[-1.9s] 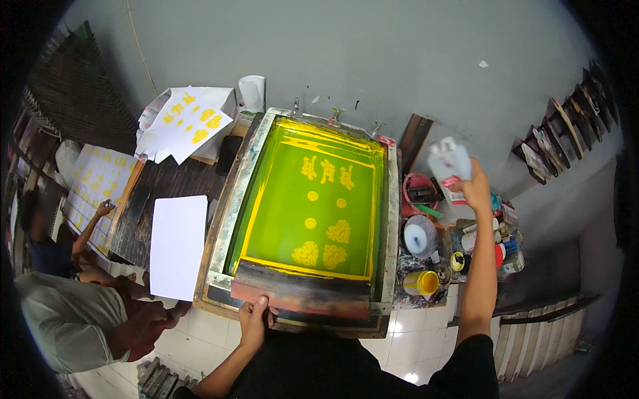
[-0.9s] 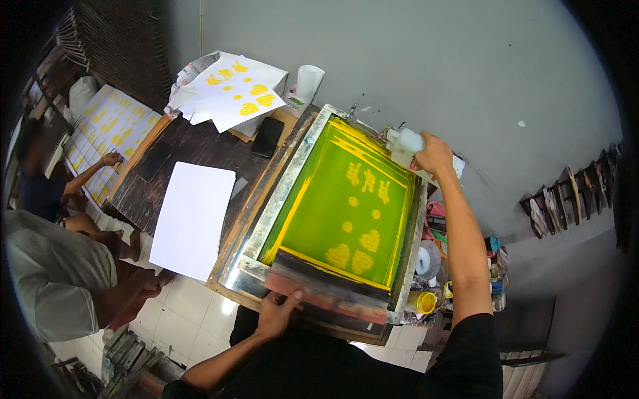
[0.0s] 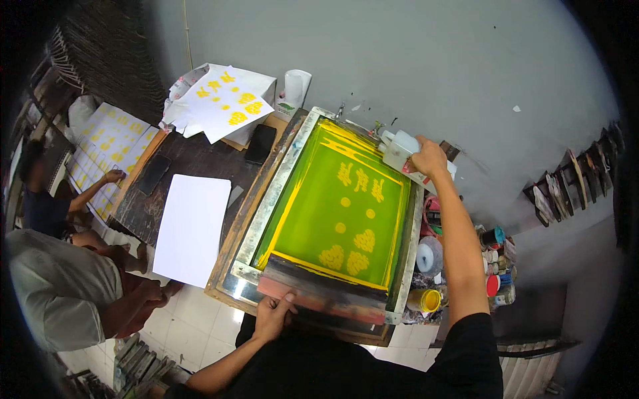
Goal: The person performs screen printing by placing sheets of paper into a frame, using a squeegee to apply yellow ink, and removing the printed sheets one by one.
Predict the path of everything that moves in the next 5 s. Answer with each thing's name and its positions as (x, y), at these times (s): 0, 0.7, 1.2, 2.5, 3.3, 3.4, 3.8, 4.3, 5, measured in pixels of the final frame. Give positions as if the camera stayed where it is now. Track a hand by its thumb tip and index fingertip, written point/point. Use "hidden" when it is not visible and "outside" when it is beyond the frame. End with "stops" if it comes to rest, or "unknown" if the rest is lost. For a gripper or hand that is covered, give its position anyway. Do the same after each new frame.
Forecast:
translucent plastic jug with red label: (414, 160) (503, 214) (464, 261) hidden (457, 262) stops
yellow ink jar: (424, 300) (424, 300) (424, 300) (470, 244) (434, 159) (433, 158) (430, 153) (420, 142) (380, 112)
wooden squeegee: (323, 291) (313, 292) (304, 289) (315, 290) (324, 289) stops
left hand: (291, 293)/(292, 301) (271, 287)/(278, 304) (260, 286)/(271, 298) (272, 286)/(280, 299) (290, 292)/(292, 296) (290, 292)/(292, 294) stops
right hand: (419, 157)/(418, 140) (498, 219)/(510, 215) (456, 260)/(468, 263) (454, 251)/(479, 238) (434, 174)/(443, 148) (434, 173)/(442, 147) (433, 169)/(440, 142) (424, 157)/(430, 131) (388, 129)/(391, 99)

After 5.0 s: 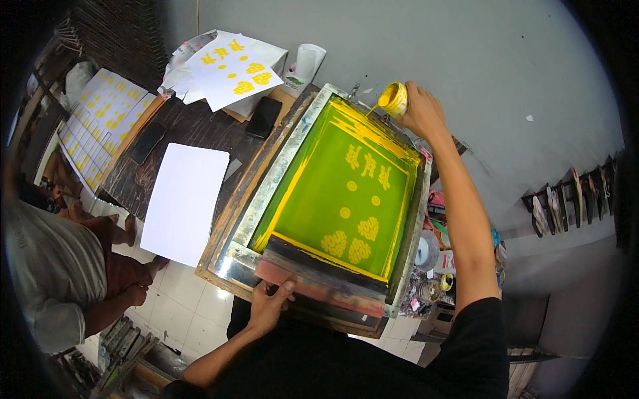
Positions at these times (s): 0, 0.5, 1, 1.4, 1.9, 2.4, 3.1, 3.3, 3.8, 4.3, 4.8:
yellow ink jar: (396, 101) (411, 121) (443, 143) (450, 143) (445, 151) (443, 153) (474, 247) (449, 290) (431, 290) stops
wooden squeegee: (323, 277) (322, 277) (321, 277) (322, 276) (322, 277) (321, 278) (314, 281) (311, 279) (309, 276) (316, 279) (397, 135)
green mesh printing screen frame: (340, 196) (342, 194) (343, 195) (343, 194) (343, 194) (342, 194) (351, 201) (352, 205) (350, 202) stops
left hand: (292, 280)/(289, 285) (292, 280)/(289, 283) (291, 281)/(288, 282) (291, 279)/(287, 282) (290, 279)/(287, 282) (289, 280)/(288, 283) (270, 274)/(274, 287) (263, 269)/(273, 283) (263, 267)/(270, 278) (268, 272)/(275, 282) (281, 289)/(277, 297)
right hand: (401, 119)/(408, 89) (406, 129)/(420, 106) (440, 148)/(446, 126) (447, 148)/(451, 126) (440, 154)/(449, 137) (443, 158)/(449, 144) (465, 259)/(477, 244) (436, 291)/(452, 289) (400, 297)/(424, 302) (332, 306)/(336, 286) (410, 155)/(413, 149)

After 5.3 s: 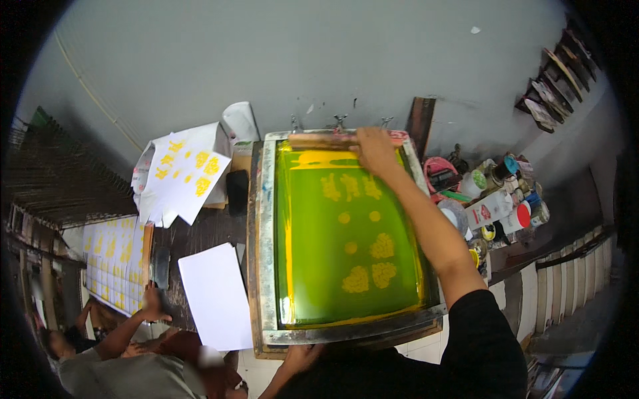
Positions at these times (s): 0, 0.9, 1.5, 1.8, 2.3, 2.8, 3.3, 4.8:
green mesh printing screen frame: (350, 231) (345, 230) (346, 229) (346, 230) (344, 229) (340, 230) (341, 231) (334, 232)
left hand: (323, 340)/(322, 333) (313, 338)/(313, 345) (316, 340)/(315, 345) (315, 341)/(316, 345) (314, 343)/(314, 345) (309, 337)/(311, 343) (310, 339)/(311, 343) (304, 340)/(295, 327)

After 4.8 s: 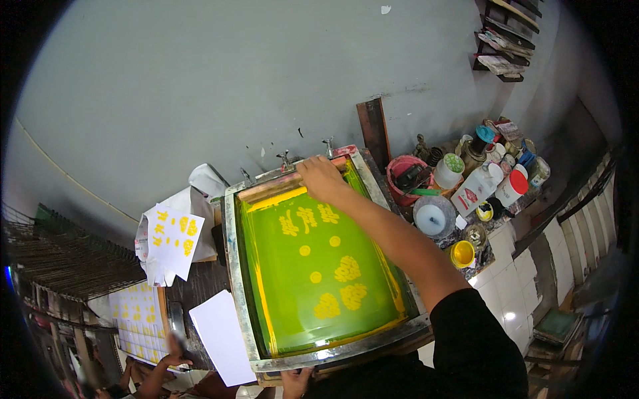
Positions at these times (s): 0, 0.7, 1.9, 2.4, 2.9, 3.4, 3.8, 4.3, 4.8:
left hand: (309, 365)/(298, 354) (307, 363)/(306, 363) (321, 365)/(313, 354) (323, 365)/(314, 355) (324, 367)/(314, 354) (316, 364)/(314, 359) (317, 364)/(314, 359) stops

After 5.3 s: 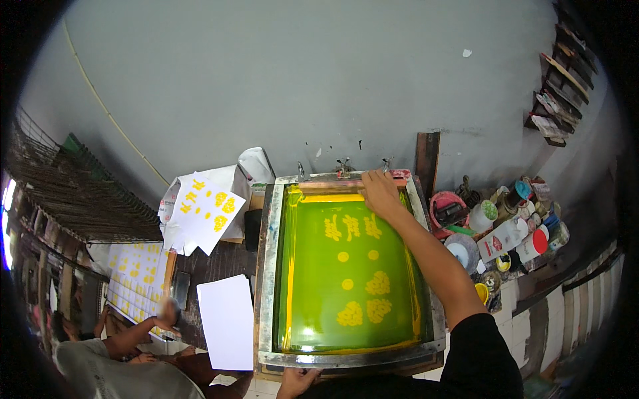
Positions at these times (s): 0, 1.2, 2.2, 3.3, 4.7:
wooden squeegee: (351, 187) (350, 184) (341, 188) (348, 186) (349, 334)
green mesh printing screen frame: (349, 267) (349, 268) (347, 268) (348, 268) (345, 283)
right hand: (362, 192)/(365, 180) (362, 193)/(364, 182) (358, 192)/(355, 182) (362, 194)/(362, 183) (366, 335)/(374, 330)

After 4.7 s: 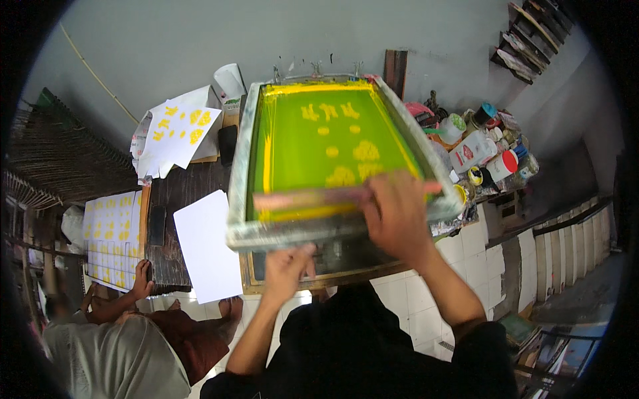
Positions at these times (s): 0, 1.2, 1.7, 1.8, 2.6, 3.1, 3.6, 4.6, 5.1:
wooden squeegee: (344, 197) hidden hidden hidden hidden hidden hidden (340, 220) (335, 173)
green mesh printing screen frame: (332, 148) (324, 30) (325, 30) (326, 30) (328, 30) (333, 24) (346, 25) (327, 162) (327, 166)
white sheet with yellow print: hidden (276, 212) (187, 258) (187, 257) (187, 257) hidden hidden hidden hidden
blank white paper sheet: (208, 246) (208, 246) (208, 246) (216, 253) (259, 245) (330, 175) (331, 166) hidden hidden
left hand: (309, 244)/(313, 265) (227, 248)/(228, 248) (226, 279)/(207, 254) (247, 291)/(238, 268) (279, 211)/(257, 187) (365, 146)/(349, 122) (368, 123)/(348, 99) (312, 266)/(323, 259) (310, 272)/(323, 267)
right hand: (362, 197)/(370, 186) outside unknown

